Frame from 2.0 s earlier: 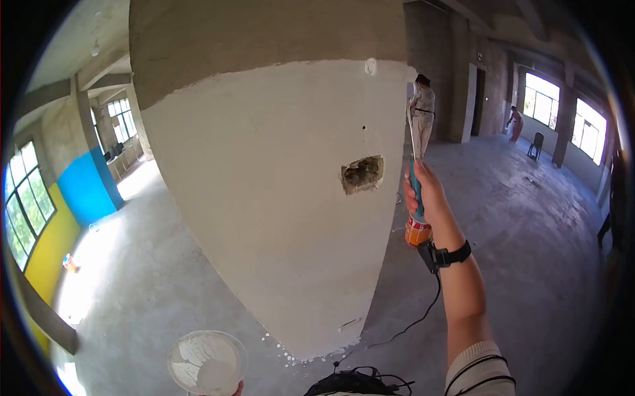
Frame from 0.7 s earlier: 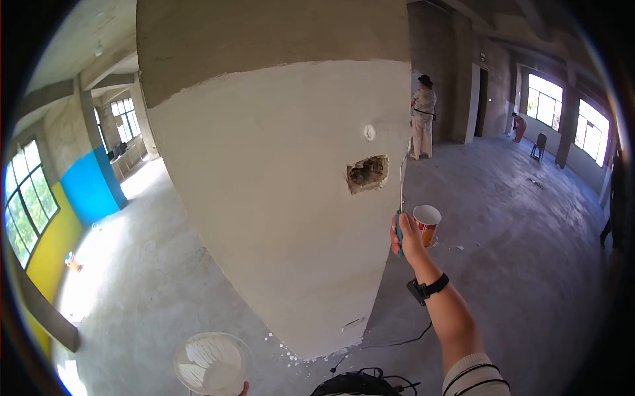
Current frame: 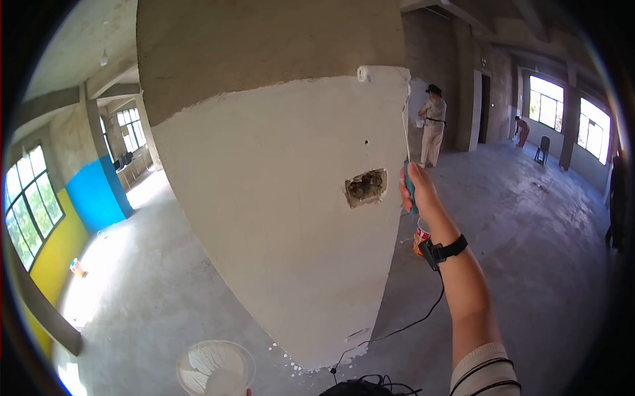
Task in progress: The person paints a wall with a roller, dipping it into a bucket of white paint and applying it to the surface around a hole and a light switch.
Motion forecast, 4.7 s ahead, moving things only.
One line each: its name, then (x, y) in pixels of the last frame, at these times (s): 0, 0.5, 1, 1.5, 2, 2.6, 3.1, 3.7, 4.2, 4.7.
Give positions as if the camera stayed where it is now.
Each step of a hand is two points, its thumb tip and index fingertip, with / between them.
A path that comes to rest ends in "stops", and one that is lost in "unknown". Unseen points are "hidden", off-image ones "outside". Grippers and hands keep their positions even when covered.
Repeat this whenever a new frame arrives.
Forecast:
paint roller with teal handle: (405, 124) (405, 203) (409, 143) (423, 189) (413, 180) (397, 279) (360, 239) (362, 312) (379, 249) (368, 327)
small white paint bucket: (216, 370) (216, 370) (220, 371) (218, 370) (224, 372) (230, 368) (230, 372) (227, 372) stops
left hand: (213, 392)/(217, 376) (240, 393)/(219, 378) (247, 394)/(220, 380) (242, 391)/(220, 376) (253, 391)/(227, 377) (214, 385)/(228, 372) stops
right hand: (411, 160)/(402, 179) (409, 235)/(403, 250) (415, 178)/(407, 197) (423, 228)/(414, 242) (417, 213)/(409, 228) (403, 305)/(400, 317) (371, 275)/(370, 288) (370, 334)/(372, 345) (382, 283)/(376, 296) (375, 345)/(374, 355)

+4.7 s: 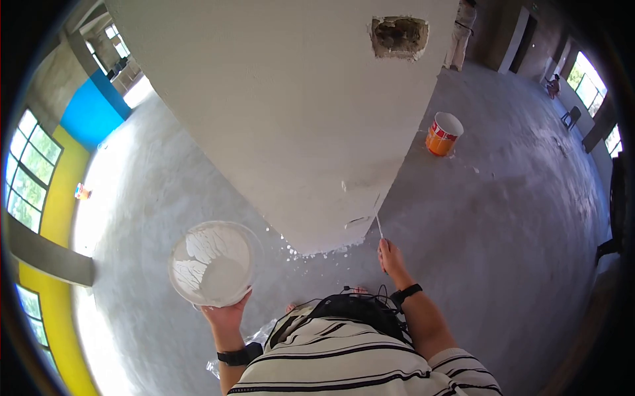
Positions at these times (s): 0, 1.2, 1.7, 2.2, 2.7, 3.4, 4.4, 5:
paint roller with teal handle: (377, 216) (381, 192) (284, 260) (299, 265) (282, 264) (282, 253) (292, 250) (292, 270)
small white paint bucket: (214, 264) (232, 266) (258, 269) (271, 270) (258, 264) (251, 261) hidden (247, 257)
left hand: (200, 286)/(218, 267) (201, 287)/(212, 267) (204, 280)/(221, 260) (221, 277)/(235, 263) (211, 275)/(226, 255) (217, 273)/(228, 255) unknown
right hand: (382, 238)/(379, 251) (393, 246)/(399, 232) (356, 266)/(328, 252) (347, 277)/(312, 260) (339, 271)/(325, 251) (349, 270)/(336, 284) (337, 279)/(336, 262) (349, 266)/(339, 252)

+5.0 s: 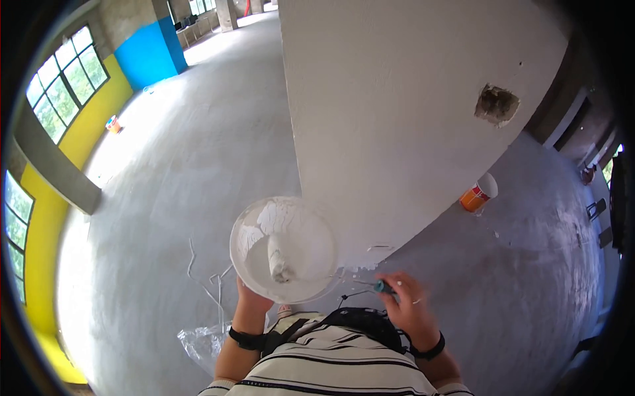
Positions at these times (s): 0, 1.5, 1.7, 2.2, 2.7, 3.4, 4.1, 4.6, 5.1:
paint roller with teal handle: (332, 276) (383, 197) (402, 139) (374, 123) (374, 141) (356, 136) (404, 89) (397, 133) (379, 193)
small white paint bucket: (284, 249) (243, 251) (232, 254) (231, 257) (234, 257) (234, 255) stops
left hand: (249, 256)/(265, 242) (214, 265)/(229, 247) (203, 271)/(222, 254) (203, 274)/(223, 257) (205, 272)/(226, 256) (205, 270)/(228, 255) (205, 273)/(228, 257) (206, 269)/(230, 254) (209, 269)/(232, 255)
right hand: (385, 288)/(384, 274) (391, 254)/(384, 254) (402, 203)/(393, 204) (370, 172)/(362, 180) (366, 192)/(358, 204) (349, 186)/(345, 198) (394, 147)/(379, 164) (388, 184)/(379, 196) (373, 232)/(368, 243)

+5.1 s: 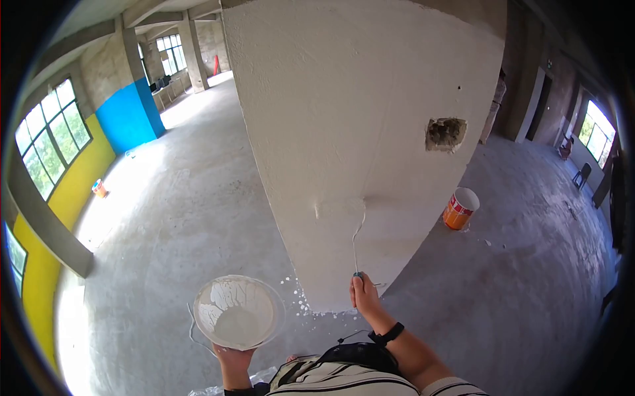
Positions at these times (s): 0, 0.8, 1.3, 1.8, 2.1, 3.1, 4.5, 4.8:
paint roller with teal handle: (354, 240) (401, 116) (375, 231) (385, 261) (425, 281) (440, 363) (436, 364) (435, 372)
small white paint bucket: (237, 313) (237, 313) (239, 312) (252, 314) (276, 342) outside stops
left hand: (212, 328)/(231, 314) (212, 328)/(234, 315) (214, 326)/(234, 312) (223, 334)/(246, 317) (247, 363)/(268, 345) outside outside outside
right hand: (355, 276)/(353, 285) (398, 172)/(387, 192) (374, 267)/(370, 278) (390, 298)/(387, 308) (430, 313)/(426, 324) (422, 392)/outside (422, 391)/(416, 393) outside

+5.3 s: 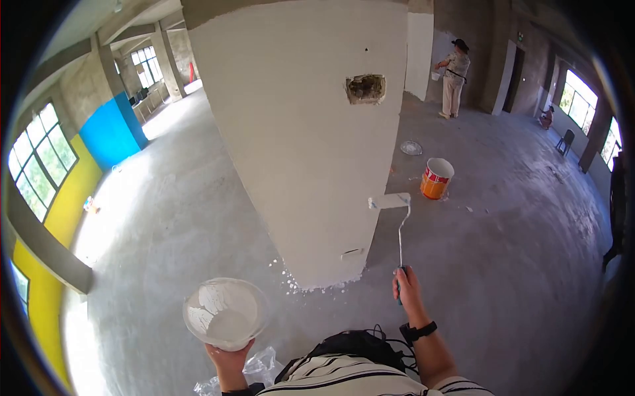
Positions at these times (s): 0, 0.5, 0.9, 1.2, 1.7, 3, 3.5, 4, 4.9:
paint roller with teal handle: (400, 233) (359, 130) (358, 206) (370, 179) (376, 119) (390, 117) (382, 188) (397, 100) (374, 193)
small white paint bucket: (226, 314) (228, 281) (231, 273) (237, 272) (236, 275) (234, 274) (239, 274) (235, 274) (233, 274)
left hand: (204, 333)/(221, 317) (212, 303)/(224, 288) (211, 289)/(227, 278) (219, 289)/(234, 278) (219, 290)/(234, 280) (219, 291)/(234, 280) (218, 291)/(233, 280) stops
right hand: (400, 269)/(395, 275) (365, 164)/(362, 171) (363, 229)/(363, 237) (374, 207)/(372, 217) (380, 145)/(375, 157) (391, 145)/(388, 156) (386, 209)/(385, 220) (400, 129)/(393, 142) (376, 218)/(373, 230)

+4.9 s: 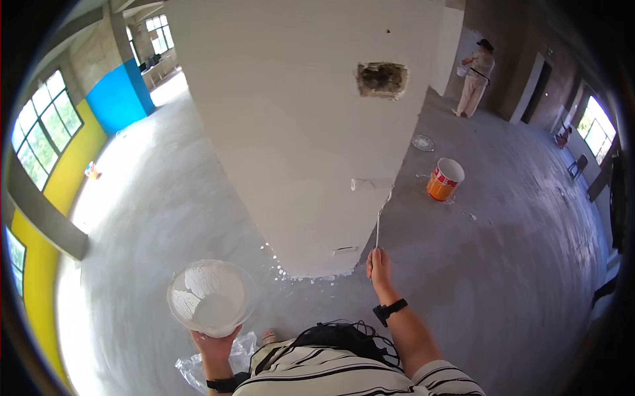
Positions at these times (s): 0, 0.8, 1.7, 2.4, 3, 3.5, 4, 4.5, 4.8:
paint roller with teal handle: (379, 216) (267, 117) (289, 205) (308, 208) (303, 135) (313, 211) (317, 180) (330, 162) (327, 214)
small white paint bucket: (210, 298) (175, 296) (180, 292) (183, 291) stops
left hand: (189, 319)/(206, 303) (161, 313)/(175, 300) (162, 308)/(179, 297) (164, 307)/(180, 295) (166, 306)/(184, 295) stops
right hand: (377, 247)/(371, 259) (269, 158)/(274, 167) (293, 240)/(299, 246) (308, 239)/(310, 245) (300, 180)/(299, 196) (313, 243)/(314, 252) (317, 219)/(312, 231) (330, 197)/(325, 209) (327, 243)/(325, 252)

